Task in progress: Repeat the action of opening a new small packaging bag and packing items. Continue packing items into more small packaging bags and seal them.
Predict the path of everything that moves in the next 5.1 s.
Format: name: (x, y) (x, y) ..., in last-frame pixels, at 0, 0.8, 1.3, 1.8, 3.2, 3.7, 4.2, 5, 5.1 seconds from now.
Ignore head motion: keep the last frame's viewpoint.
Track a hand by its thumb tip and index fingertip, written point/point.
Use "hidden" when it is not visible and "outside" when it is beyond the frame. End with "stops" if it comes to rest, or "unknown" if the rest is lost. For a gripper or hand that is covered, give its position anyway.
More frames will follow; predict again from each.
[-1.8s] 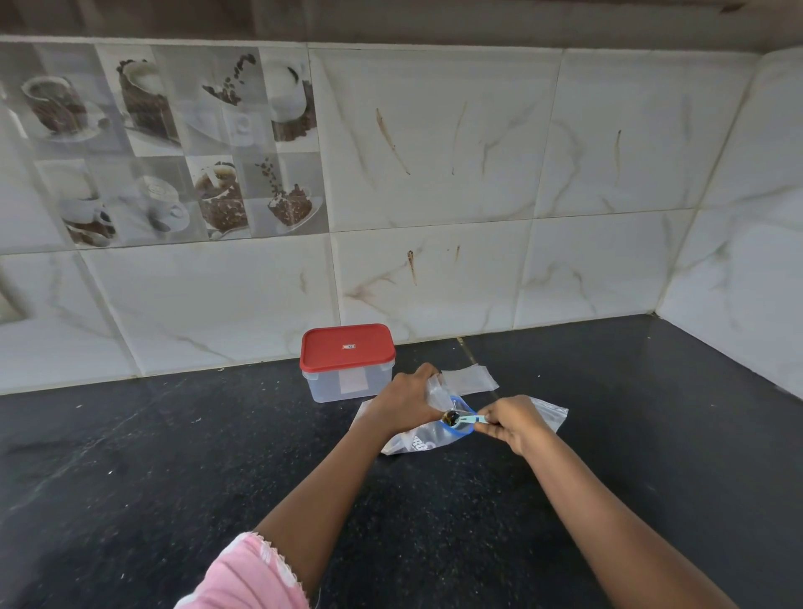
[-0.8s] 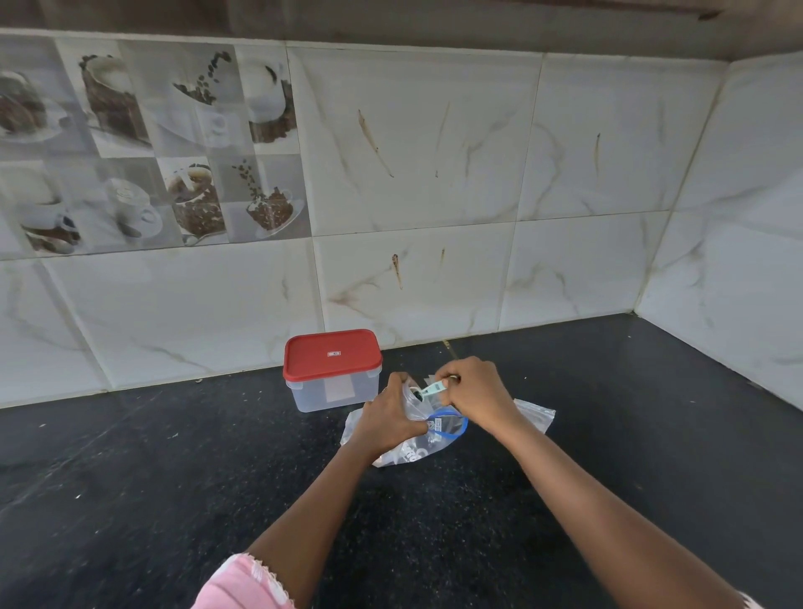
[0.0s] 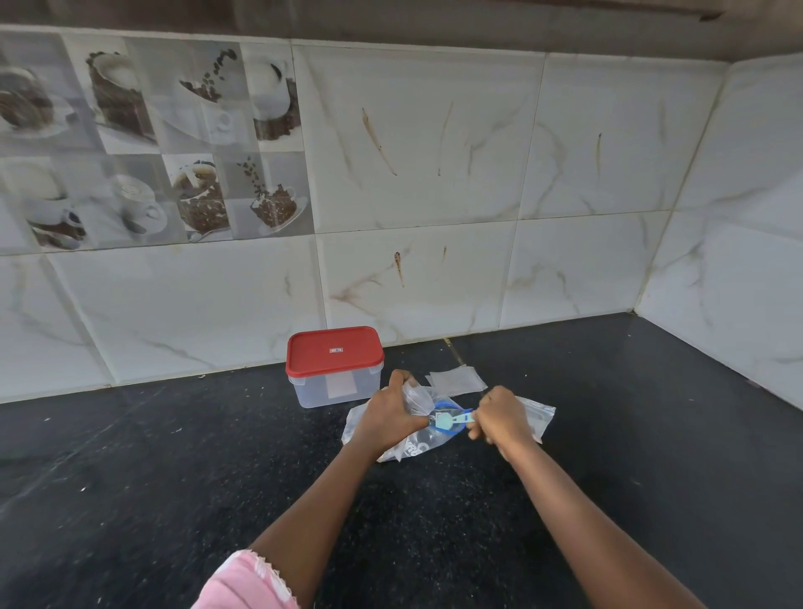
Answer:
mint green measuring spoon: (453, 419) (430, 439) stops
small clear zip bag: (418, 399) (414, 369) (429, 378) (437, 391) (500, 402) (543, 425) (534, 422) (525, 430) (525, 430)
small clear zip bag: (457, 380) (457, 380) (457, 380) (457, 380) (457, 380) (457, 380) (457, 380) (470, 358) (471, 349)
left hand: (431, 418)/(414, 381) (444, 393)/(403, 343) (421, 358)/(426, 359) (428, 369)/(428, 372) (476, 380)/(481, 378) (520, 395)/(523, 404) (499, 384)/(505, 387) (461, 352)/(461, 366) (470, 339)/(469, 356)
right hand: (483, 412)/(476, 418) (422, 379)/(426, 366) (450, 365)/(445, 362) (451, 373)/(453, 369) (529, 395)/(523, 389) (575, 427)/(565, 417) (562, 398)/(562, 399) (482, 364)/(482, 367) (479, 356)/(480, 358)

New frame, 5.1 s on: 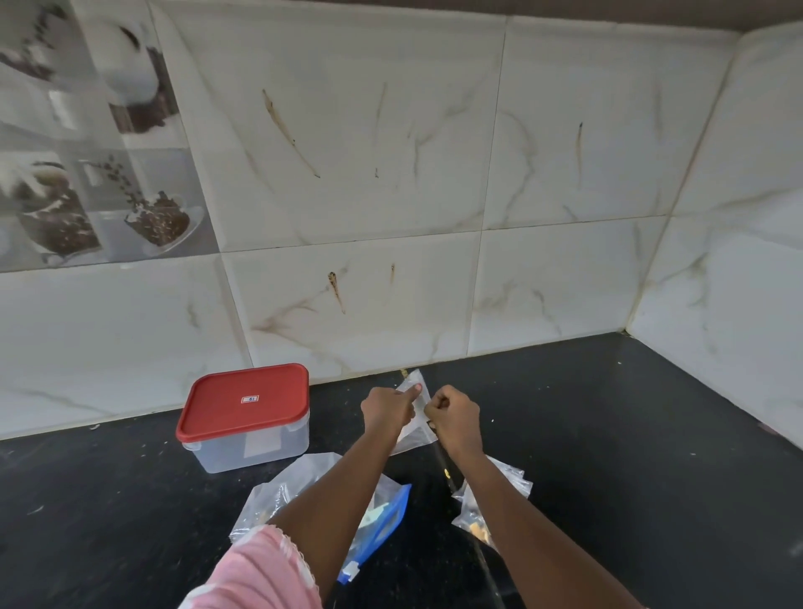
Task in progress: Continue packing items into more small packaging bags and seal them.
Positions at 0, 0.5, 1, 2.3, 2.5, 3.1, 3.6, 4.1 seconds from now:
large clear bag with blue zipper: (305, 492) (305, 492) (305, 492) (305, 492) (305, 492) (305, 492) (311, 525) (285, 540)
small clear zip bag: (415, 399) (407, 408) (374, 438) (372, 450) (372, 444) (387, 492) (365, 467) (326, 458)
left hand: (417, 384)/(414, 407) (406, 404)/(406, 408) (382, 432)/(379, 442) (399, 486)/(390, 402) (399, 480)/(386, 403) (394, 522)/(381, 455) (379, 483)/(356, 432) (343, 479)/(329, 418)
right hand: (427, 405)/(428, 409) (413, 402)/(413, 403) (397, 435)/(397, 446) (391, 461)/(366, 427) (387, 453)/(367, 423) (393, 528)/(394, 545) (376, 526)/(361, 515) (345, 515)/(345, 532)

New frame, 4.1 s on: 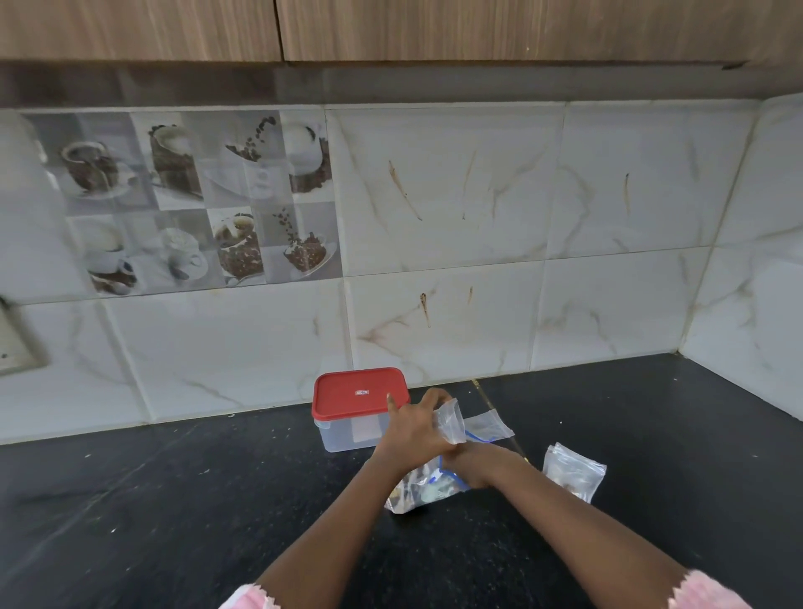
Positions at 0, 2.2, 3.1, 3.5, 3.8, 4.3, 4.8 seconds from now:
large clear bag with blue zipper: (424, 480) (435, 480) (448, 498) stops
mint green measuring spoon: hidden hidden (489, 485) (502, 486) (517, 487) (533, 450) (483, 434)
small clear zip bag: (449, 422) (472, 419) (480, 444) (486, 444) (482, 442) (480, 443) (474, 431)
left hand: (462, 440)/(444, 397) (480, 441)/(466, 398) (483, 467)/(474, 421) (495, 468)/(477, 418) (498, 465)/(476, 414) (498, 470)/(474, 419) (499, 452)/(468, 407)
right hand: (462, 469)/(465, 480) (437, 481)/(429, 479) (506, 481)/(504, 474) (521, 486)/(514, 480) (542, 495)/(530, 489) (565, 454)/(548, 450) (509, 432)/(486, 410)

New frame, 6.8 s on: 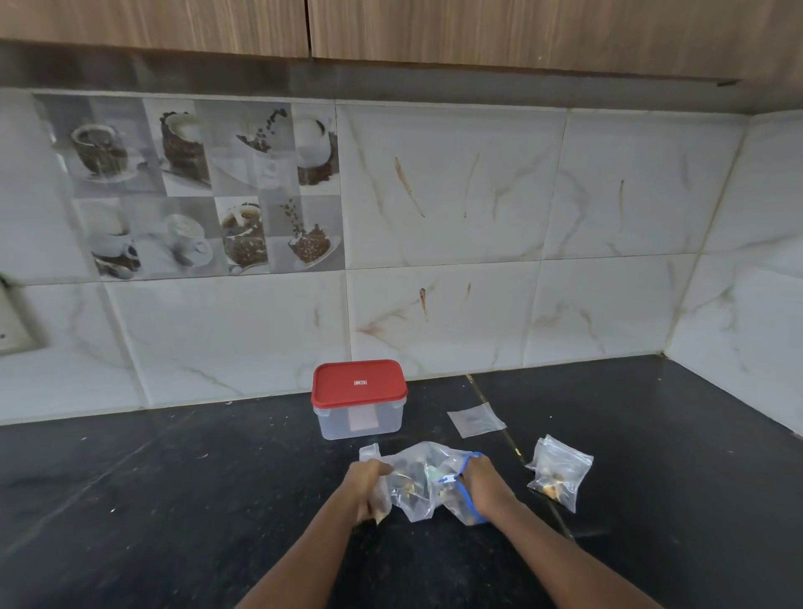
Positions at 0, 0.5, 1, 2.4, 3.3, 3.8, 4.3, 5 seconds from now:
large clear bag with blue zipper: (427, 481) (451, 469) (453, 457) (455, 460) (452, 476) (452, 476) (452, 476) (427, 461)
mint green measuring spoon: (444, 478) hidden hidden (520, 456) (498, 418) (473, 414) (500, 471) (469, 466)
small clear zip bag: hidden (398, 423) (421, 395) (479, 412) (469, 429) (465, 420) (474, 432) (453, 408)

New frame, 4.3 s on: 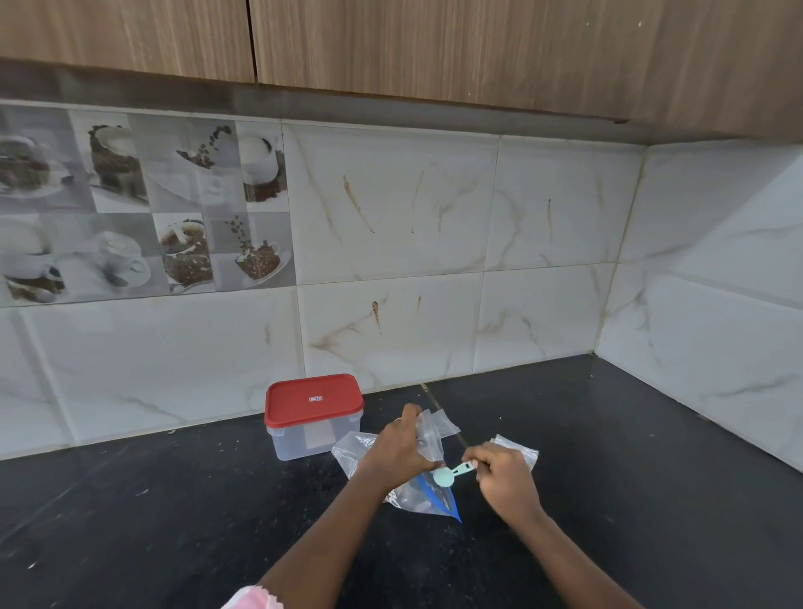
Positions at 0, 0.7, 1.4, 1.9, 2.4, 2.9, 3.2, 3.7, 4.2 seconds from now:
large clear bag with blue zipper: (406, 487) (385, 470) (388, 459) (405, 464) (410, 455) (421, 456) (413, 469) (427, 470) (431, 465)
mint green measuring spoon: (454, 472) (426, 471) (402, 470) (400, 479) hidden hidden hidden (456, 463) (475, 454)
small clear zip bag: (429, 437) (408, 416) (336, 483) (365, 479) (367, 466) (383, 418) (460, 429) (447, 416) (439, 413)
left hand: (444, 463)/(423, 418) (401, 422)/(401, 393) (343, 486)/(329, 468) (375, 486)/(373, 464) (376, 476)/(368, 455) (389, 424)/(374, 403) (464, 443)/(450, 401) (437, 428)/(436, 398) (439, 422)/(426, 394)
right hand: (484, 470)/(463, 467) (411, 452)/(409, 463) (420, 462)/(421, 461) (429, 458)/(422, 466) (417, 439)/(412, 452) (415, 453)/(409, 449) (438, 454)/(423, 451) (474, 466)/(464, 461) (506, 460)/(491, 458)

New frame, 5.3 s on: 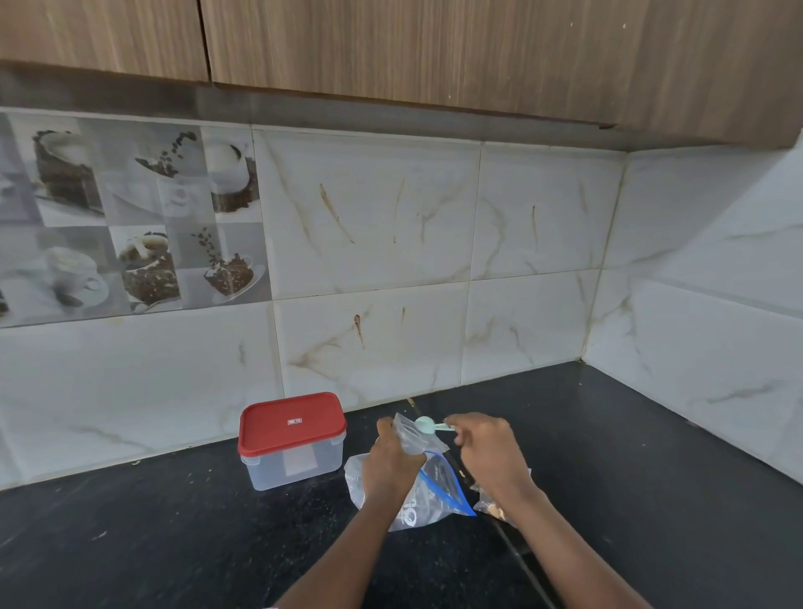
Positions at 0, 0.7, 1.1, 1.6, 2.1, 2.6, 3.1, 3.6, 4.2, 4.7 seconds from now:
large clear bag with blue zipper: (414, 496) (400, 490) (410, 473) (414, 480) (417, 471) (414, 471) (428, 473) (433, 481) stops
mint green measuring spoon: (435, 426) hidden hidden hidden hidden hidden (436, 472) (466, 468) (429, 448) (425, 444)
small clear zip bag: (412, 437) (414, 424) (338, 512) (363, 489) (364, 468) (423, 466) (419, 448) stops
left hand: (423, 454)/(396, 426) (413, 432)/(402, 403) (344, 486)/(322, 466) (369, 496)/(365, 477) (379, 467)/(362, 447) (437, 482)/(423, 444) (431, 459)/(406, 425) (433, 462)/(405, 424) (433, 475)/(403, 435) (428, 467)/(399, 430)
right hand: (464, 432)/(445, 417) (418, 468)/(412, 483) (430, 464)/(421, 473) (427, 472)/(424, 476) (406, 477)/(410, 480) (428, 473)/(413, 474) (453, 469)/(445, 467) (498, 473)/(481, 474) (455, 439)/(435, 430) (459, 446)/(441, 435)

